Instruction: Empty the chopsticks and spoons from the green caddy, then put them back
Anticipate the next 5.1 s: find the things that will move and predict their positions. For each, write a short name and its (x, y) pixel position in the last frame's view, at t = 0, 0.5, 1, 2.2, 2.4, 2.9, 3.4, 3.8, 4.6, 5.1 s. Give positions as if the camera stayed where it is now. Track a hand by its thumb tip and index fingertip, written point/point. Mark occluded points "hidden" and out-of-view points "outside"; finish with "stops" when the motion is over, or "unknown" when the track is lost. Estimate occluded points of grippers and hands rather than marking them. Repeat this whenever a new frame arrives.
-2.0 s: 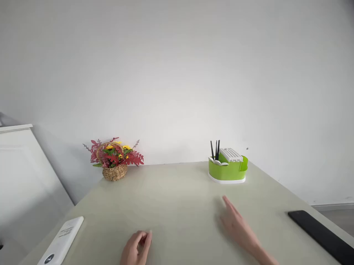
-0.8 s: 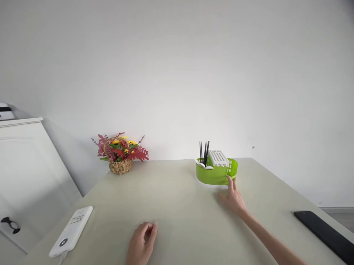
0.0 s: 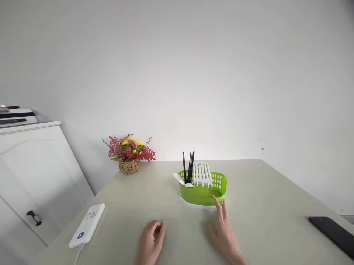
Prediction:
bunch of black chopsticks: (189, 169) (189, 169) (189, 169) (190, 167) (190, 166) (166, 153) (148, 184) (132, 210) (130, 214) (130, 214)
right hand: (211, 223)/(214, 199) (225, 228)/(219, 213) (223, 221)/(216, 213) (222, 220)/(215, 215) (223, 220)/(215, 215) (222, 222)/(216, 217) (222, 223)/(217, 219) (223, 222)/(217, 219) stops

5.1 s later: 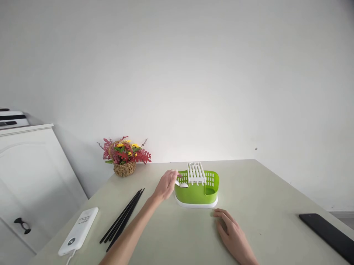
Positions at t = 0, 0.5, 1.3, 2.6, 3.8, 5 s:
bunch of white spoons: (180, 184) (181, 184) (182, 183) hidden (155, 209) (151, 210)
left hand: (177, 173)/(184, 178) (185, 177)/(186, 182) (191, 185)/(188, 185) unknown

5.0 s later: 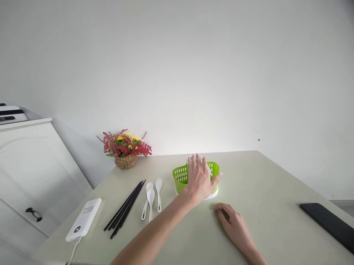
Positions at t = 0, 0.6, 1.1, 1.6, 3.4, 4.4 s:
green utensil caddy: (196, 182) (166, 163) (154, 164) stops
left hand: (220, 173)/(208, 155) (167, 155)/(167, 148) (155, 157)/(154, 149) (200, 215)/(200, 201) (123, 235)/(117, 225) (130, 217)/(128, 213)

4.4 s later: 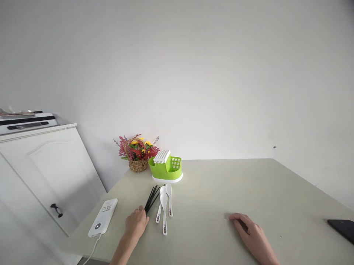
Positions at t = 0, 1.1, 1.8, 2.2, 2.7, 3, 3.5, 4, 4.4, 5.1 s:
bunch of black chopsticks: (148, 205) (202, 206) (215, 212) (214, 216) (214, 219) stops
bunch of white spoons: (164, 205) (164, 205) (164, 205) (164, 205) (164, 205) (167, 201) (167, 199) (170, 196) (170, 196) (194, 203)
left hand: (145, 216)/(143, 213) (192, 221)/(192, 210) (209, 226)/(207, 219) (214, 232)/(207, 218) (168, 217)/(159, 210) (170, 212)/(161, 204) (170, 205)/(162, 197) (168, 202)/(166, 199) (169, 203)/(169, 202) (192, 212)/(193, 207)
right hand: (235, 220)/(230, 221) (234, 219)/(229, 218) (224, 224)/(218, 206) (224, 226)/(218, 207) (229, 239)/(225, 215) (230, 239)/(225, 215) (229, 238)/(225, 215) (228, 235)/(224, 216) (229, 235)/(224, 216) (231, 232)/(226, 216)

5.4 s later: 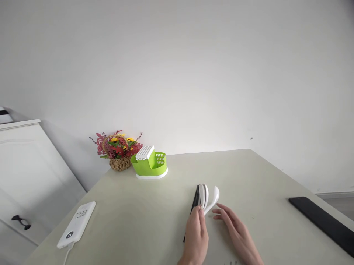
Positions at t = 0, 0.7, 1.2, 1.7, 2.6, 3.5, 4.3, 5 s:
green utensil caddy: (149, 164) (149, 164) (149, 164) (149, 164) (149, 164) (151, 164) (169, 163) (203, 164)
bunch of white spoons: (207, 204) (227, 206) (228, 207) (219, 204) (215, 202) (219, 207) stops
left hand: (202, 209)/(209, 215) (226, 209)/(232, 216) (228, 209)/(232, 216) (220, 206)/(221, 211) (215, 208)/(218, 215) (153, 157)/(149, 151) (176, 163)/(171, 152) (206, 172)/(206, 158)
right hand: (223, 211)/(216, 205) (230, 202)/(223, 197) (227, 202)/(220, 195) (220, 199)/(217, 189) (218, 205)/(216, 194) (227, 207)/(229, 198) stops

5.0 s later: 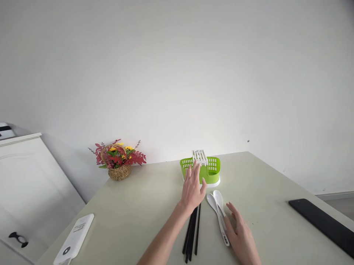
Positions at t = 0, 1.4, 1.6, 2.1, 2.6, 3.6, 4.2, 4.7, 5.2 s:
bunch of black chopsticks: (192, 229) (192, 229) (192, 229) (192, 229) (191, 225) (189, 223) (186, 218) (175, 215) (175, 215)
left hand: (204, 179)/(203, 164) (189, 231)/(188, 229) (189, 230)/(188, 229) (192, 233)/(188, 228) (189, 231)/(187, 227) (188, 230)/(188, 226) (184, 228)/(184, 225) (165, 226)/(167, 225) (169, 227)/(169, 229)
right hand: (226, 216)/(228, 205) (226, 219)/(228, 209) (226, 219)/(228, 208) (227, 219)/(228, 208) (228, 220)/(228, 208) (228, 220)/(228, 209) (225, 221)/(224, 210) (221, 220)/(223, 210) (226, 226)/(224, 206)

